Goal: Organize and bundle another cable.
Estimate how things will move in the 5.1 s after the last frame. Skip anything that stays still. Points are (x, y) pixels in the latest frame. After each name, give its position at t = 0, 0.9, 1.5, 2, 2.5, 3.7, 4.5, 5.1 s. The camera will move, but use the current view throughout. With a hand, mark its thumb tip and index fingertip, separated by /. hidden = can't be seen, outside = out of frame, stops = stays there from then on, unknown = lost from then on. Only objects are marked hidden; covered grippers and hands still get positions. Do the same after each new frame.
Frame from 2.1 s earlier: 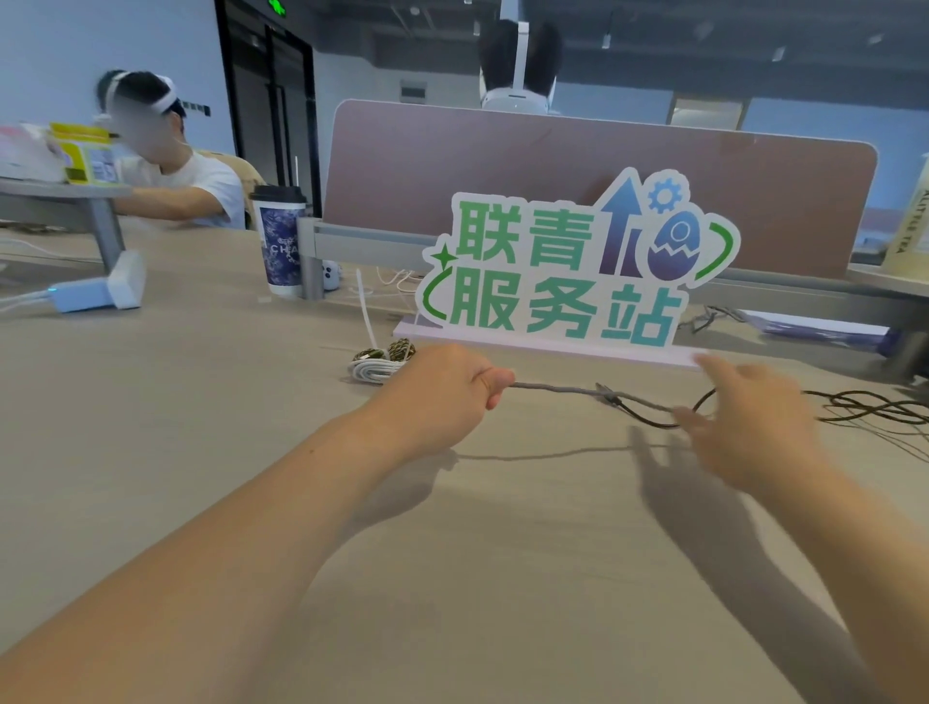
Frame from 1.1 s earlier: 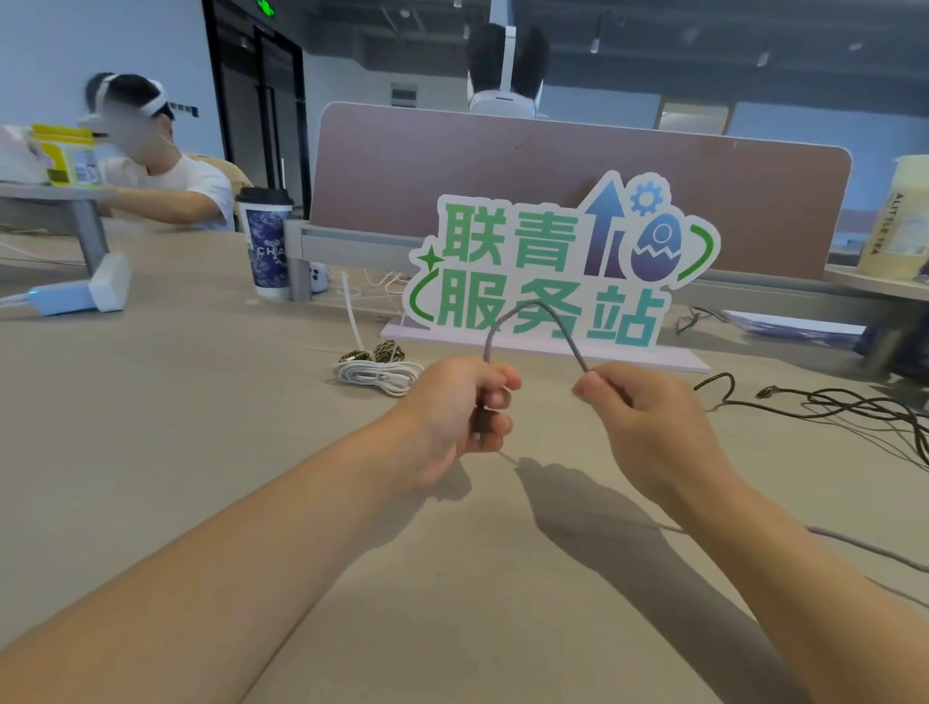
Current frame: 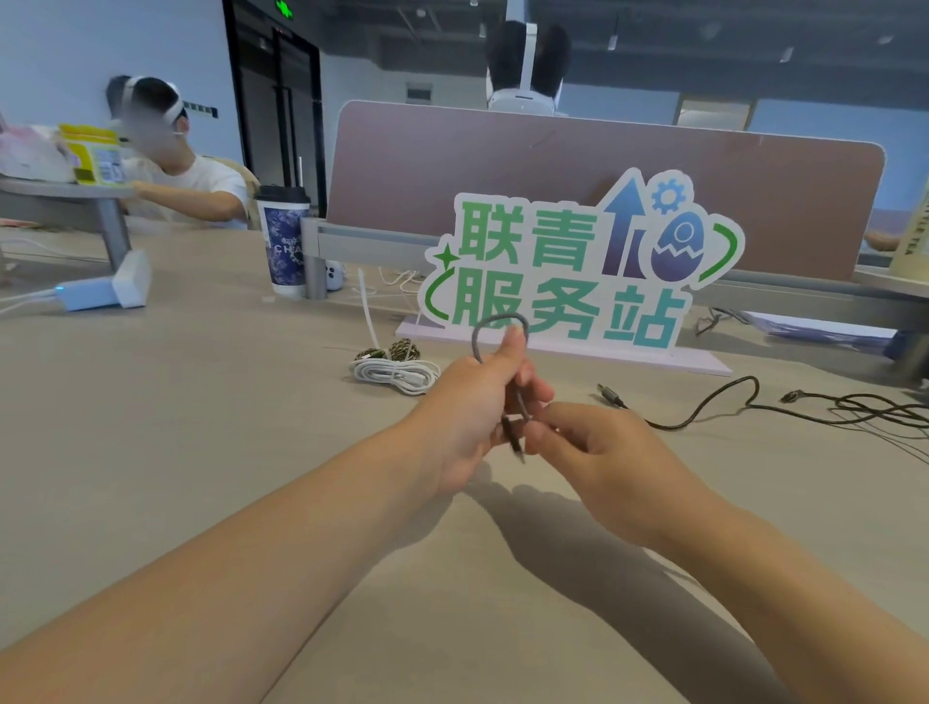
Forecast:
gray braided cable: (511, 370) (567, 433) (531, 434) (475, 387) (515, 400) (502, 426) (532, 420) (484, 401)
left hand: (518, 323)/(526, 382) (602, 402)/(570, 473) (571, 402)/(584, 457) (485, 327)/(521, 369) (513, 338)/(551, 373) (529, 382)/(538, 432) (562, 426)/(576, 441) (510, 350)/(537, 370)
right hand: (526, 421)/(532, 460) (578, 384)/(587, 405) (570, 391)/(578, 429) (600, 385)/(602, 431) (532, 425)/(547, 470) (564, 401)/(572, 443) (603, 354)/(588, 369) (590, 372)/(586, 414)

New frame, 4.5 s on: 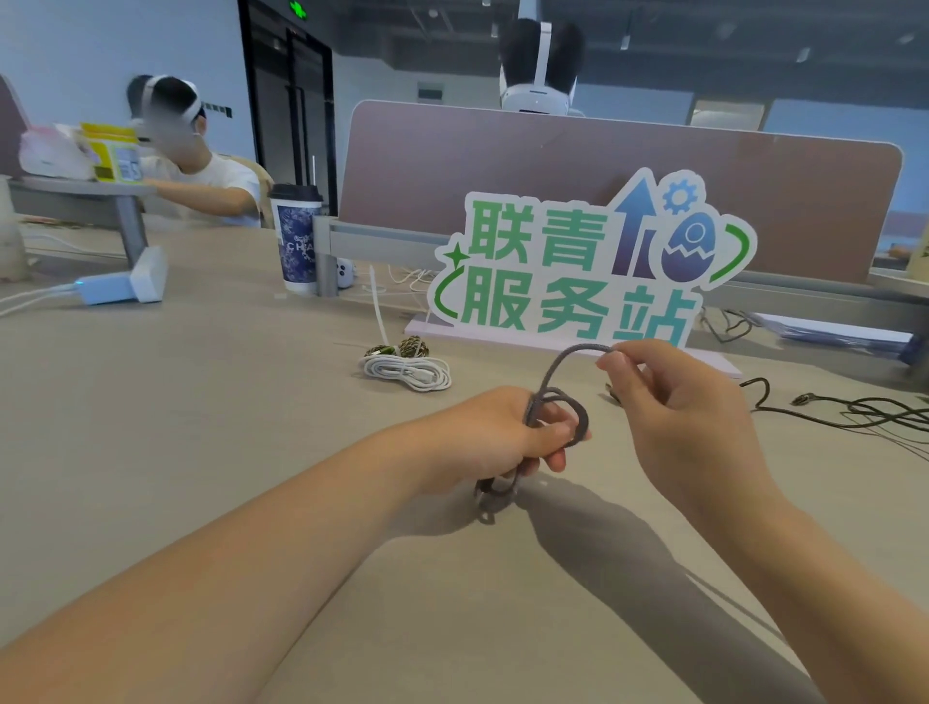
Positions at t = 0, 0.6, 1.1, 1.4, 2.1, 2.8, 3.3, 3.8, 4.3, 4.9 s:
gray braided cable: (540, 417) (492, 398) (524, 414) (483, 378) (543, 470) (449, 376) (526, 464) (466, 368) (448, 376) (540, 434)
left hand: (569, 423)/(584, 439) (519, 348)/(545, 368) (575, 368)/(580, 394) (482, 312)/(498, 335) (608, 434)/(572, 485) (430, 304)/(465, 335) (593, 379)/(597, 468) (459, 306)/(498, 350) (413, 309)/(462, 331) (572, 334)/(576, 423)
right hand: (612, 352)/(596, 367) (599, 370)/(594, 412) (562, 400)/(569, 455) (541, 407)/(560, 467) (566, 406)/(608, 425) (557, 419)/(587, 448) (567, 406)/(599, 422) (585, 397)/(594, 443) (556, 437)/(581, 465) (594, 376)/(605, 395)

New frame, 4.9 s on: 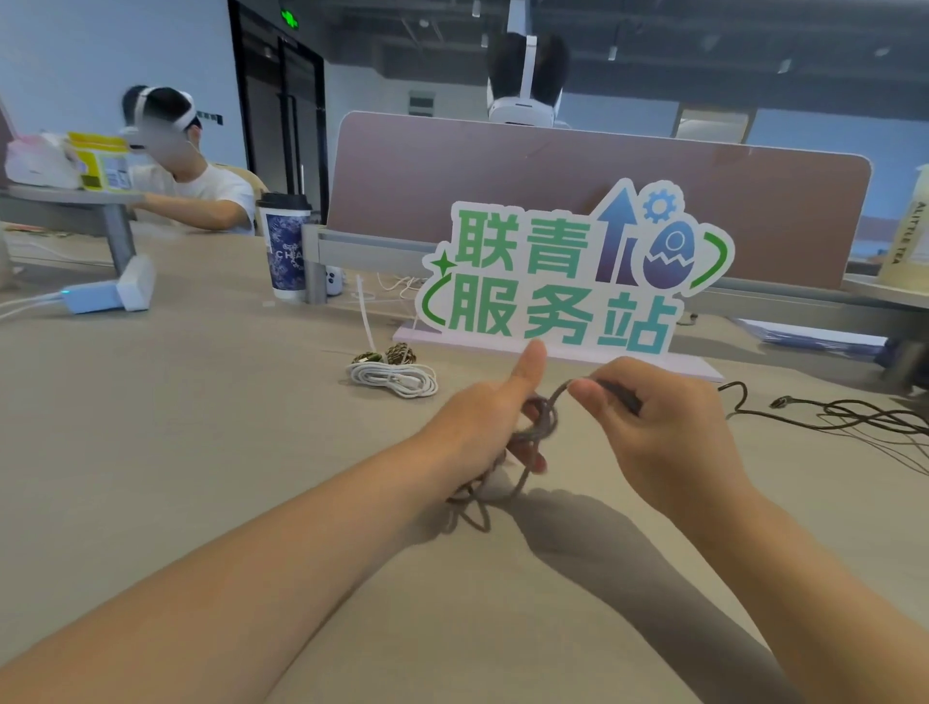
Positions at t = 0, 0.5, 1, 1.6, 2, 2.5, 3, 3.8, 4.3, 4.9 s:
gray braided cable: (520, 438) (486, 424) (425, 388) (545, 452) (502, 411) (411, 375) (486, 375) (422, 387) (503, 428) (413, 379)
left hand: (548, 341)/(556, 427) (502, 348)/(532, 394) (401, 316)/(433, 351) (580, 394)/(554, 449) (506, 338)/(538, 376) (370, 321)/(405, 326) (492, 326)/(493, 382) (396, 320)/(454, 345) (517, 330)/(518, 424) (395, 306)/(441, 343)
right hand: (571, 382)/(583, 399) (555, 397)/(561, 434) (526, 443)/(548, 459) (563, 390)/(575, 422) (547, 384)/(558, 435) (546, 427)/(535, 436) (511, 406)/(502, 411) (527, 419)/(522, 451) (515, 402)/(524, 420) (533, 399)/(537, 442)

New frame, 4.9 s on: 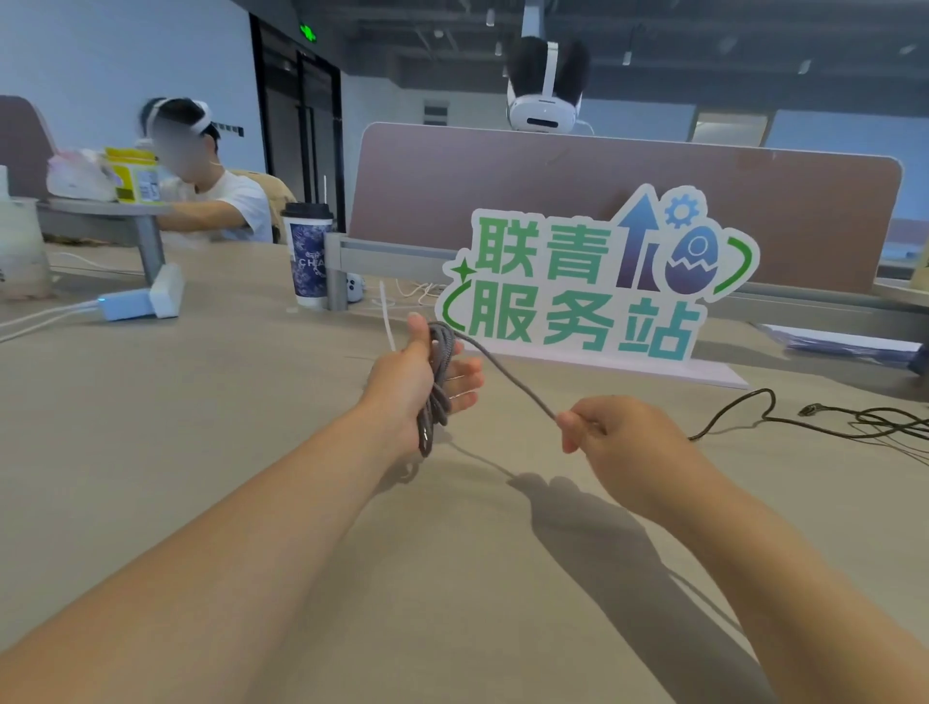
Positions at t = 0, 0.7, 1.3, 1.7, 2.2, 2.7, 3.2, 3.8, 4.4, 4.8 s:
gray braided cable: (438, 385) (533, 476) (440, 376) (502, 404) (500, 421) (441, 356) (492, 404) (512, 421) (442, 391) (522, 448)
left hand: (420, 313)/(465, 349) (561, 366)/(577, 491) (407, 323)/(472, 326) (517, 337)/(505, 402) (522, 344)/(552, 413) (389, 301)/(450, 295) (508, 346)/(503, 387) (532, 347)/(545, 408) (395, 323)/(444, 355) (523, 339)/(561, 454)
right hand: (559, 406)/(563, 449) (551, 412)/(579, 421) (541, 430)/(538, 455) (526, 415)/(534, 433) (570, 388)/(581, 435) (559, 403)/(557, 446) (519, 431)/(523, 440) (584, 383)/(580, 415) (518, 457)/(513, 473) (551, 397)/(562, 416)

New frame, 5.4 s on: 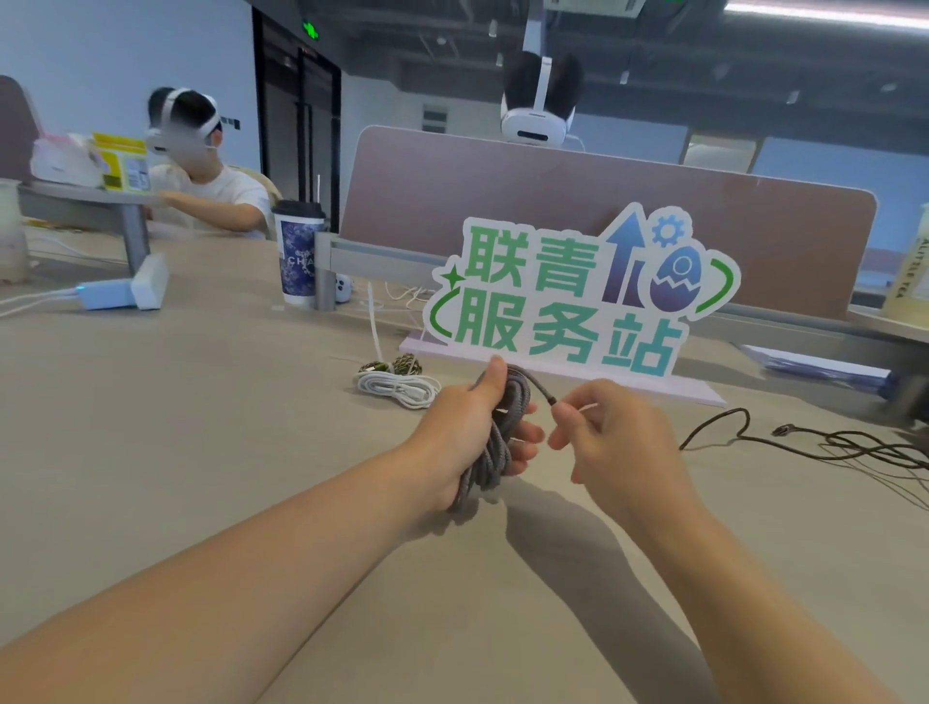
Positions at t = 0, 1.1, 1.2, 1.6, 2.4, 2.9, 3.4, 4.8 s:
gray braided cable: (496, 433) (499, 459) (495, 473) (521, 441) (544, 434) (699, 465) (892, 470) (845, 419)
left hand: (503, 357)/(537, 413) (523, 353)/(542, 463) (559, 384)/(553, 469) (530, 511)/(532, 495) (569, 464)/(538, 489) (722, 491)/(692, 514) (900, 493)/(871, 489) (903, 418)/(901, 449)
right hand: (556, 402)/(554, 416) (525, 396)/(524, 451) (533, 410)/(522, 461) (547, 408)/(539, 447) (559, 406)/(552, 443) (756, 439)/(756, 477) outside outside

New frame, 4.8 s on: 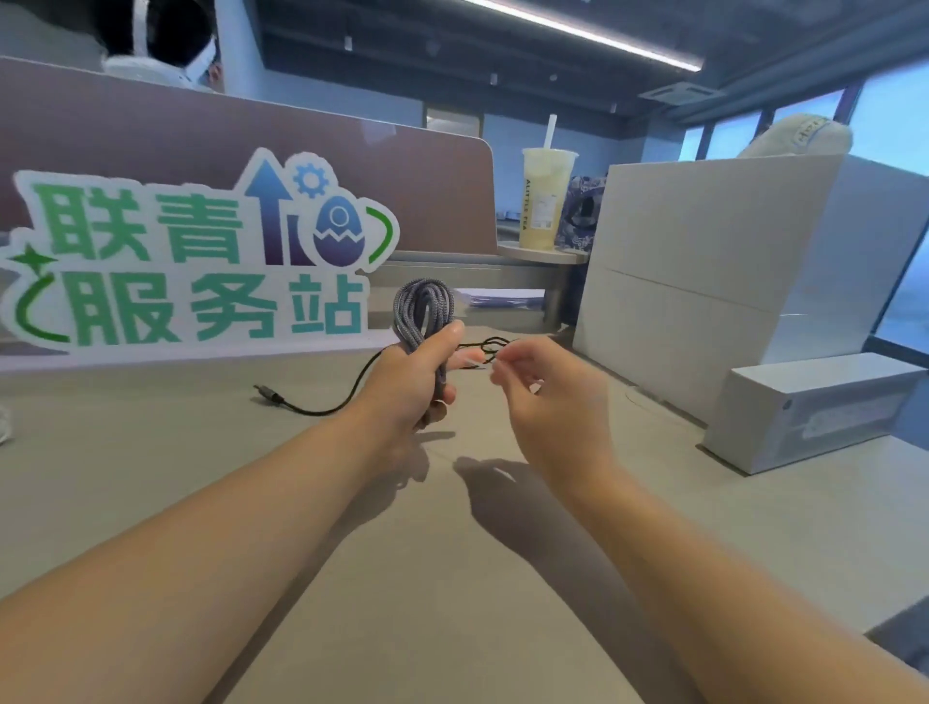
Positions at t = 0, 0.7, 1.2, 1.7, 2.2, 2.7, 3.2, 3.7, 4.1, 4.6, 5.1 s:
gray braided cable: (425, 334) (59, 421) (47, 429) (6, 415) outside (114, 415) (12, 386) (85, 379) (122, 389) (157, 390) (79, 404)
white twist tie: (479, 366) (56, 490) outside (22, 432) hidden hidden hidden hidden (99, 354) (116, 423) (88, 388)
left hand: (462, 321)/(467, 348) (118, 394)/(93, 425) (113, 398)/(82, 434) (59, 367)/(38, 399) (61, 374)/(44, 398) (163, 449)/(121, 459) (66, 375)/(107, 356) (141, 388)/(125, 386) (128, 394)/(109, 363) (119, 407)/(128, 393) (114, 374)/(137, 411)
right hand: (494, 365)/(491, 358) (191, 436)/(185, 421) (205, 453)/(172, 452) (181, 427)/(134, 439) (246, 336)/(227, 347) (225, 379)/(210, 391) (180, 383)/(165, 392) (144, 390)/(140, 397) (87, 352)/(60, 443) (94, 410)/(84, 437) (148, 401)/(160, 407)

